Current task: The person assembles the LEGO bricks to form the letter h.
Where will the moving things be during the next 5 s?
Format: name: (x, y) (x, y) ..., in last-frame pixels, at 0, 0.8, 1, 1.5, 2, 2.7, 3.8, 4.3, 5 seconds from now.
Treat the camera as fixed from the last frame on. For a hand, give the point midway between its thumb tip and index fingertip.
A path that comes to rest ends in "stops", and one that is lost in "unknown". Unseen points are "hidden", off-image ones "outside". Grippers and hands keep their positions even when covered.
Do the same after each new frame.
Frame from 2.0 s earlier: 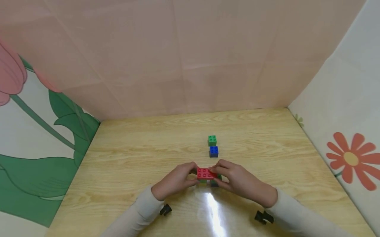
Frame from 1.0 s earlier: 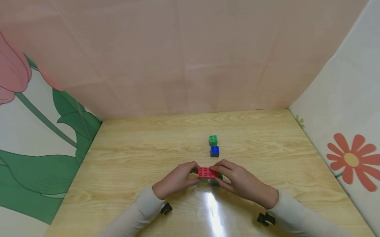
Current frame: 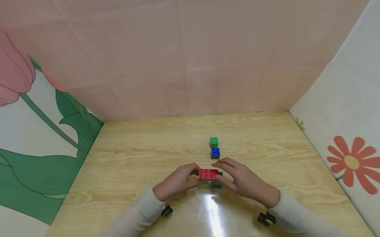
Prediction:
blue square LEGO brick: (216, 153) (216, 153) (216, 153) (215, 154) (216, 154) (216, 155) (210, 158) (207, 163) (204, 167)
right hand: (222, 171) (226, 150) (225, 151) (224, 153) (224, 153) (225, 154) (221, 157) (217, 163) (214, 167)

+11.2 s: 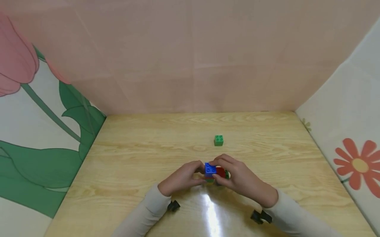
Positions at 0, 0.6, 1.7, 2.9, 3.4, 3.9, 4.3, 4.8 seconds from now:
right hand: (218, 172) (218, 173) (221, 162) (227, 138) (229, 139) stops

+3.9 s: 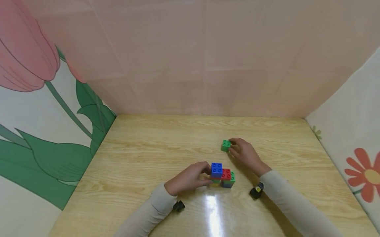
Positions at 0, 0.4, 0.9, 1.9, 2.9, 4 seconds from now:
green square LEGO brick: (226, 145) (226, 147) (224, 145) (220, 154) (217, 163) (216, 163)
right hand: (236, 145) (237, 146) (235, 145) (231, 155) (228, 164) (227, 164)

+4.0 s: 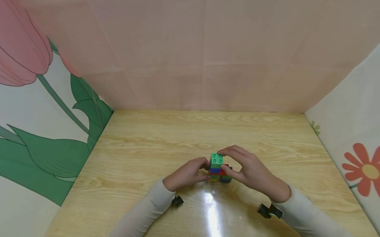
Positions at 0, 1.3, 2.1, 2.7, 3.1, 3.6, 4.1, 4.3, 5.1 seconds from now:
left hand: (218, 175) (218, 175) (218, 175) (218, 174) (218, 174) (218, 175) (218, 175) (218, 175) (211, 166)
right hand: (227, 161) (227, 161) (227, 161) (226, 161) (226, 161) (225, 161) (225, 161) (226, 162) (243, 166)

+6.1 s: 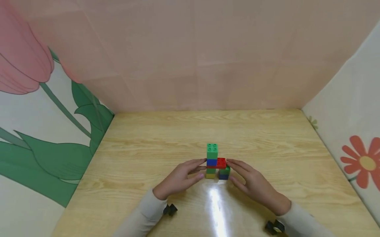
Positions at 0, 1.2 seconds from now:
blue square LEGO brick: (212, 162) (207, 143)
green square LEGO brick: (212, 151) (206, 134)
LEGO arch with red top plate: (218, 169) (214, 158)
left hand: (212, 167) (212, 155)
right hand: (235, 171) (227, 157)

